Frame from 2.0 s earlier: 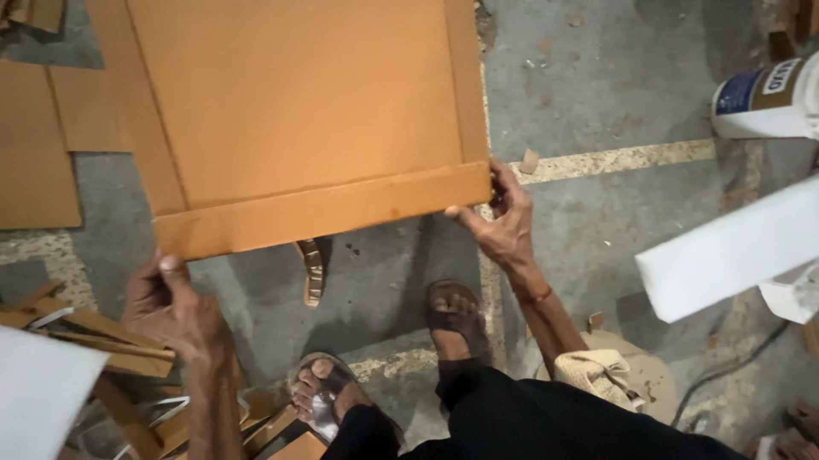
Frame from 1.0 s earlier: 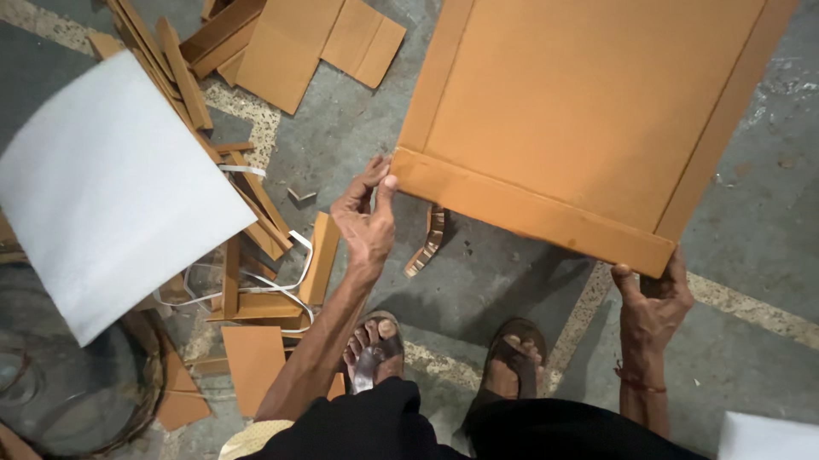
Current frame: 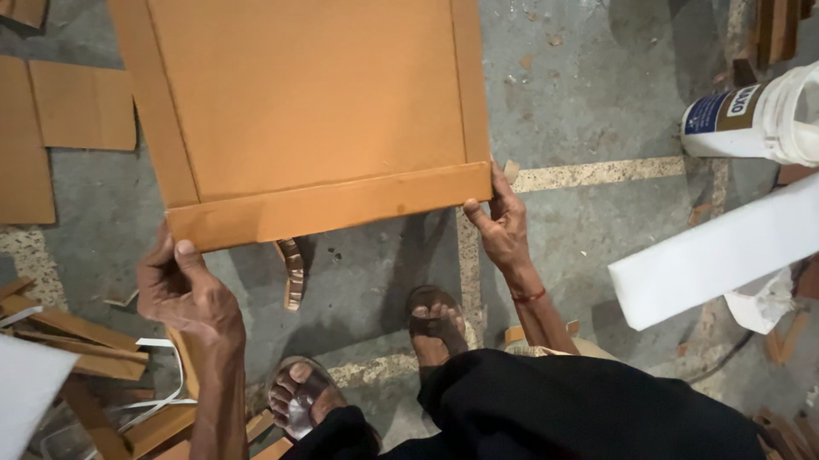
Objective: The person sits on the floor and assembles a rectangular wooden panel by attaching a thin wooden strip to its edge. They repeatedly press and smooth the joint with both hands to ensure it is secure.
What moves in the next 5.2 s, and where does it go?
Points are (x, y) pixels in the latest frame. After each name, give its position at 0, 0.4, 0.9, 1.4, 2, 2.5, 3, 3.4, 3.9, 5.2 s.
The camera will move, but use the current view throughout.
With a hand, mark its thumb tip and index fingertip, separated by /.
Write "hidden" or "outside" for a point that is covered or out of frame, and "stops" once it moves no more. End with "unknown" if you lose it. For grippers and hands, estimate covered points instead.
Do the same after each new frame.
large orange-brown panel with edge strips: (311, 112) (315, 121) (309, 113) (335, 105) (336, 101) (333, 100) (334, 97) (335, 99) (310, 105) (310, 121)
left hand: (183, 242)/(178, 234) (188, 240)/(183, 236) (186, 236)/(174, 232) (196, 237)/(183, 235) (200, 239)/(190, 236) (205, 239)/(191, 235) (205, 236)/(190, 234) (202, 237)/(187, 235) (185, 231)/(166, 225) (287, 185)/(255, 167)
right hand: (463, 200)/(487, 155) (464, 199)/(489, 155) (464, 194)/(485, 153) (466, 195)/(477, 152) (466, 195)/(476, 154) (463, 196)/(474, 153) (466, 193)/(477, 152) (468, 191)/(474, 154) (465, 195)/(484, 151) (388, 157)/(409, 108)

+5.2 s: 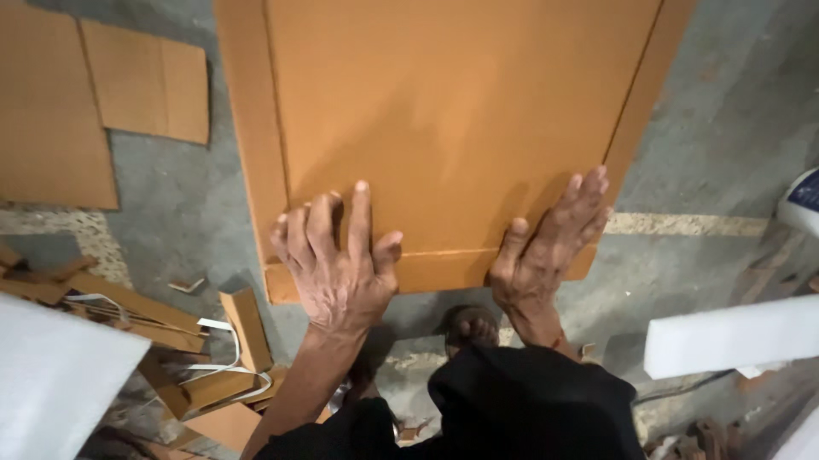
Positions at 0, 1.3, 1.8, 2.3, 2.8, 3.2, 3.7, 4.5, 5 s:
large orange-brown panel with edge strips: (442, 141) (494, 149) (509, 146) (483, 144) (539, 158) (500, 131) (490, 127) (446, 161) (435, 131)
left hand: (397, 228)/(360, 186) (360, 229)/(307, 165) (342, 234)/(284, 176) (309, 216)/(253, 166) (299, 223)/(217, 134) (249, 211)/(177, 194) (249, 201)/(222, 183) (221, 213)/(207, 191) (202, 222)/(218, 200)
right hand: (520, 213)/(577, 174) (571, 221)/(633, 182) (608, 222)/(675, 191) (618, 204)/(678, 169) (646, 205)/(710, 173) (629, 199)/(686, 174) (650, 209)/(709, 166) (635, 203)/(656, 189) (639, 202)/(640, 182)

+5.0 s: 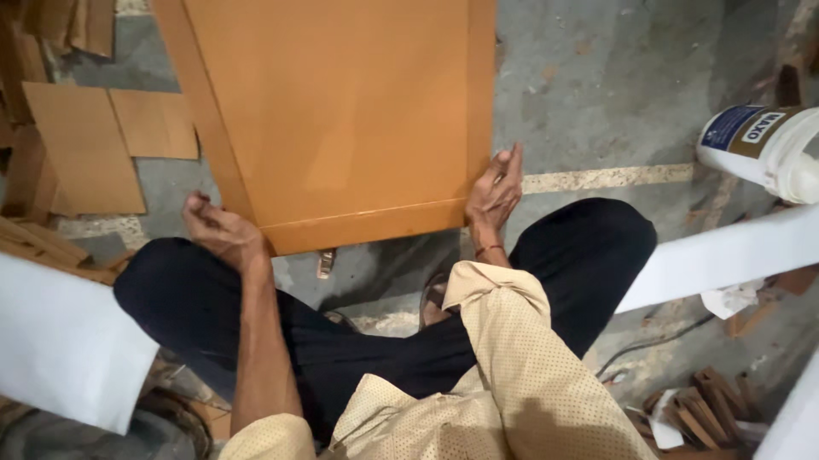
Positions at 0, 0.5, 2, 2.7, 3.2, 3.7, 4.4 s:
large orange-brown panel with edge strips: (343, 118) (355, 135) (353, 127) (341, 135) (347, 138) (342, 124) (345, 130)
left hand: (191, 196)/(206, 190) (237, 188)/(184, 168) (333, 175)/(291, 133) (255, 176)/(205, 143) (172, 178)/(192, 173) (179, 171)/(215, 167) (206, 166)/(238, 184)
right hand: (506, 148)/(521, 139) (476, 161)/(527, 139) (408, 157)/(441, 115) (458, 146)/(497, 116) (509, 143)/(537, 128) (500, 141)/(515, 131) (495, 139)/(473, 141)

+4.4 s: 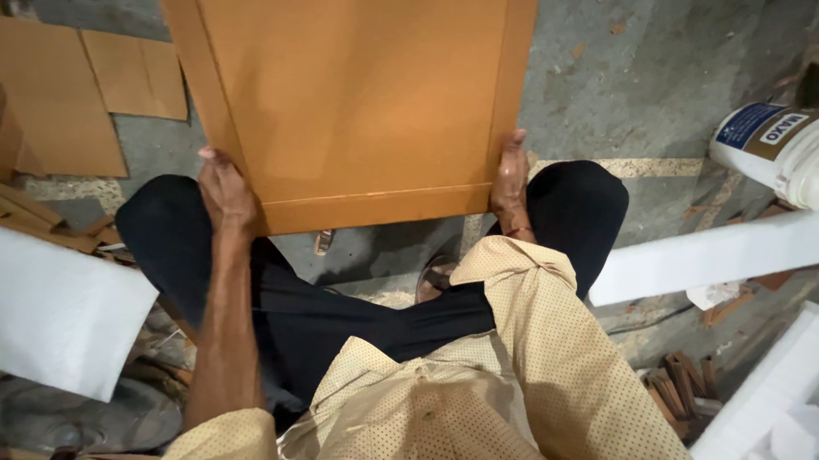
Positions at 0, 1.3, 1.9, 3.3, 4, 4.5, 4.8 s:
large orange-brown panel with edge strips: (361, 110) (359, 120) (357, 123) stops
left hand: (207, 145)/(239, 164) (213, 142)/(235, 135) (219, 141)/(238, 131) (216, 145)/(239, 138) (210, 145)/(233, 138) (208, 144)/(237, 146) (209, 146)/(232, 137)
right hand: (523, 129)/(494, 128) (488, 126)/(483, 113) (484, 131)/(489, 114) (492, 133)/(506, 108) (497, 131)/(507, 107) (501, 131)/(508, 108) (501, 131)/(516, 112)

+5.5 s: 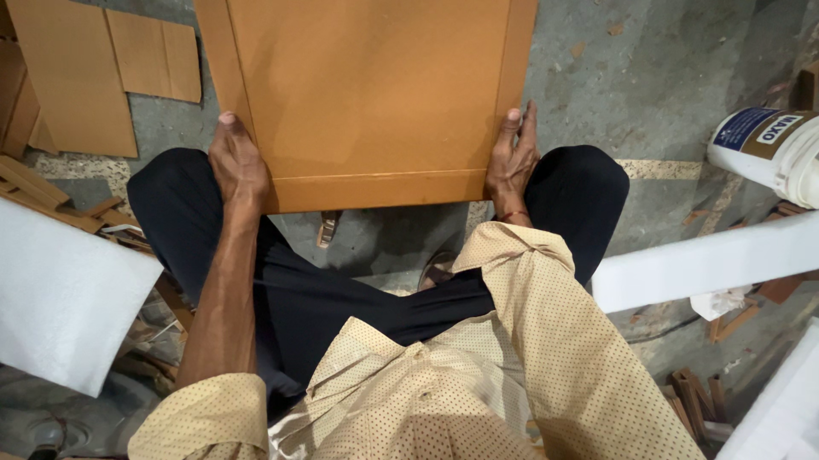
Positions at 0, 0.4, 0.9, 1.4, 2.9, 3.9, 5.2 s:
large orange-brown panel with edge strips: (370, 102) (372, 100) (385, 98) (381, 90) (392, 25) (399, 72) (396, 53)
left hand: (228, 112)/(253, 119) (230, 112)/(254, 116) (248, 108)/(222, 104) (228, 108)/(195, 107) (223, 98)/(160, 97) (180, 113)/(205, 112) (490, 131)/(463, 52)
right hand: (515, 112)/(534, 101) (508, 117)/(556, 91) (421, 143)/(467, 78) (403, 143)/(446, 83) (503, 102)/(552, 71) (317, 149)/(340, 92) (545, 86)/(592, 63)

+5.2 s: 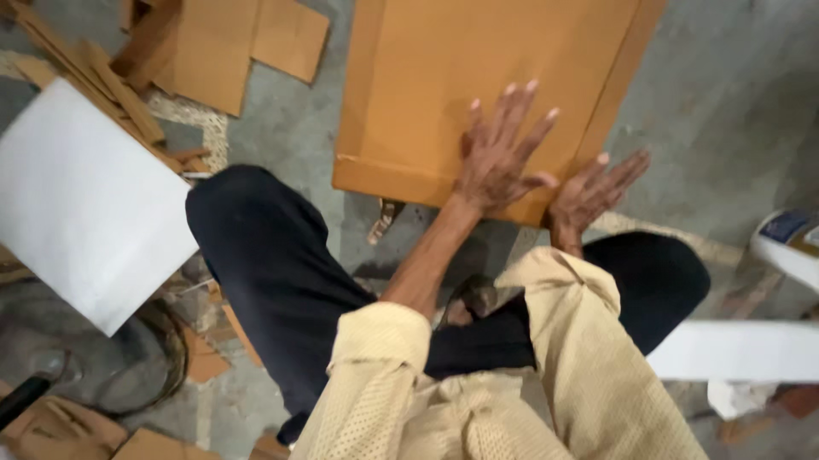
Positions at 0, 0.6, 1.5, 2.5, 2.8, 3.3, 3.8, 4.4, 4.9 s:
large orange-brown panel with edge strips: (484, 105) (480, 117) (481, 129) (476, 107) (469, 108) (472, 113) (460, 118) (460, 111) (464, 86)
left hand: (557, 188)/(547, 117) (348, 107)/(294, 78) (351, 105)/(310, 80) (316, 131)/(293, 130) (316, 138)/(302, 133) (292, 140)/(297, 153) (311, 150)/(337, 144) (310, 146)/(342, 151) (323, 143)/(349, 145)
right hand: (607, 163)/(650, 154) (525, 159)/(578, 132) (595, 179)/(648, 167) (591, 188)/(630, 190) (583, 185)/(617, 181) (610, 198)/(608, 200) (575, 207)/(585, 197) (598, 198)/(574, 175) (574, 180)/(574, 171)

